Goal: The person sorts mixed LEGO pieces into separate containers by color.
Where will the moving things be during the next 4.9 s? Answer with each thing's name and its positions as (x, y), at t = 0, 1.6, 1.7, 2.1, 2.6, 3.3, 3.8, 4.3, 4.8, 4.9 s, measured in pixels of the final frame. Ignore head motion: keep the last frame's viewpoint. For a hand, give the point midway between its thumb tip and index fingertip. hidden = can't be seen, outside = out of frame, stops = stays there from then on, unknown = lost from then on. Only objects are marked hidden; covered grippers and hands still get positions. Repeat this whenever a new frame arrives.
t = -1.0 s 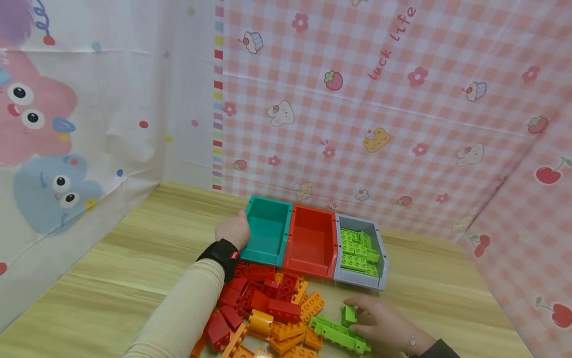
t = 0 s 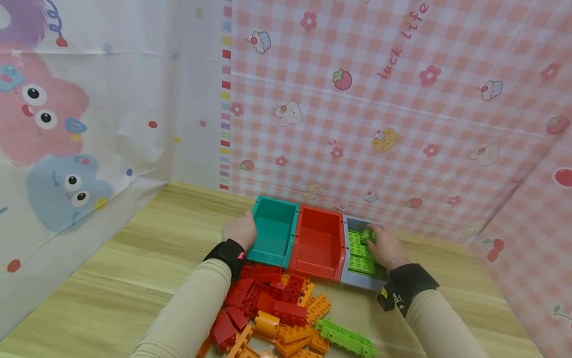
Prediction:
small green brick: (368, 237) (380, 258) (380, 258) (380, 258) (380, 258) (380, 258) (380, 258) (380, 258) (380, 258) hidden
small green brick: hidden hidden hidden (348, 309) (379, 233) (377, 241) (377, 241) hidden hidden hidden
long green LEGO piece: (345, 338) (345, 338) (345, 338) (345, 338) (345, 338) (345, 338) (342, 324) (367, 223) (366, 232) (366, 232)
right hand: (361, 231) outside outside (341, 298) (373, 232) (341, 304) (352, 326) (365, 231) (382, 233) (384, 241)

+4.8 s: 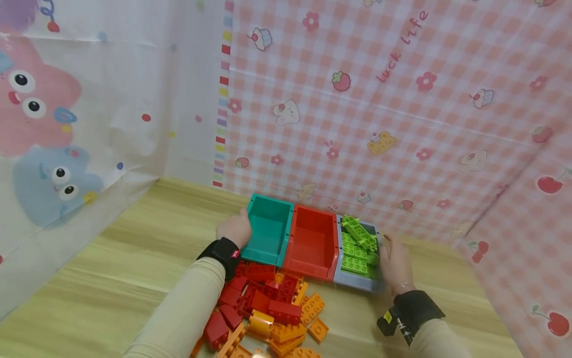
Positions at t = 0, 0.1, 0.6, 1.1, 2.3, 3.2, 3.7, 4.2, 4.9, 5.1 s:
flat orange LEGO plate: hidden hidden outside outside (244, 356) (321, 254) (320, 259) (318, 265) stops
flat orange LEGO plate: (289, 332) (289, 332) (289, 332) (289, 332) (289, 332) (289, 332) (289, 332) (289, 332) (292, 333) (310, 298)
left hand: (246, 213) (246, 214) (250, 215) (274, 277) outside (317, 258) (315, 258) (302, 301) (291, 327) (304, 296)

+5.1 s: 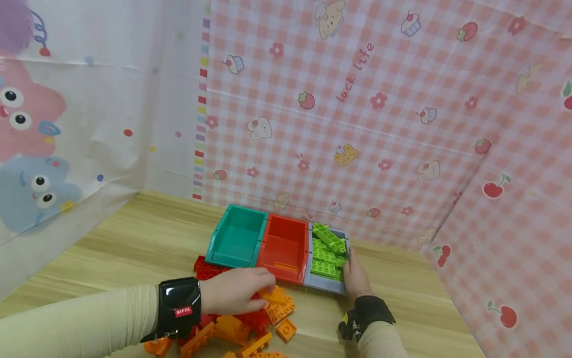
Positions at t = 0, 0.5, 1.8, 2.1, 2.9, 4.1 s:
flat orange LEGO plate: (275, 296) (292, 259) hidden (287, 266) hidden hidden
flat orange LEGO plate: (256, 345) (256, 345) (256, 345) (256, 345) (293, 264) (291, 266)
left hand: (270, 296) (287, 254) (301, 260) (277, 312) (287, 263) (297, 260)

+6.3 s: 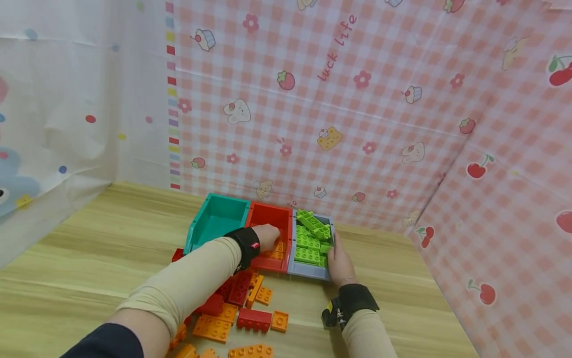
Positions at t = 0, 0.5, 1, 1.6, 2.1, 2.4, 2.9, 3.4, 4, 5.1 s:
flat orange LEGO plate: (212, 329) (212, 329) (212, 329) (210, 340) (218, 339) (257, 267) (271, 249) (279, 239) (274, 239) (274, 239)
left hand: (275, 243) (278, 240) (260, 284) (215, 327) (225, 331) (265, 267) (273, 230) (270, 239) (274, 236) (254, 348)

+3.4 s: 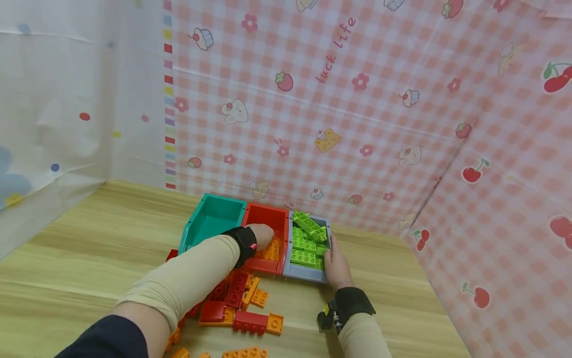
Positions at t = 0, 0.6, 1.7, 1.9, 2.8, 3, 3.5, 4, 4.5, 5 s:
flat orange LEGO plate: (244, 354) (244, 354) outside (256, 355) (278, 239) (278, 240) (270, 241) stops
flat orange LEGO plate: (251, 290) (251, 290) (251, 290) (251, 290) (251, 290) (251, 290) (251, 290) (251, 290) (257, 293) (263, 296)
left hand: (266, 240) (270, 238) (248, 352) (254, 340) (274, 235) (272, 236) (273, 234) (254, 272) (255, 286) (259, 298)

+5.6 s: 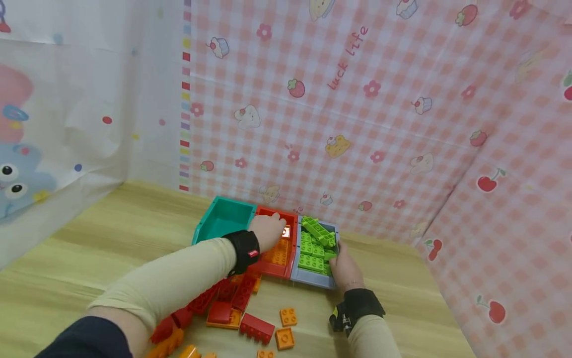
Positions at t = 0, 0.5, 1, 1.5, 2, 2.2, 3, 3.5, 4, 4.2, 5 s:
flat orange LEGO plate: (229, 321) (229, 321) (229, 321) (229, 321) (229, 321) (229, 321) (229, 321) hidden hidden hidden (282, 226)
left hand: (279, 230) (279, 235) (278, 239) (280, 237) (284, 255) (263, 291) outside (242, 351) (245, 318) (246, 316) (277, 224)

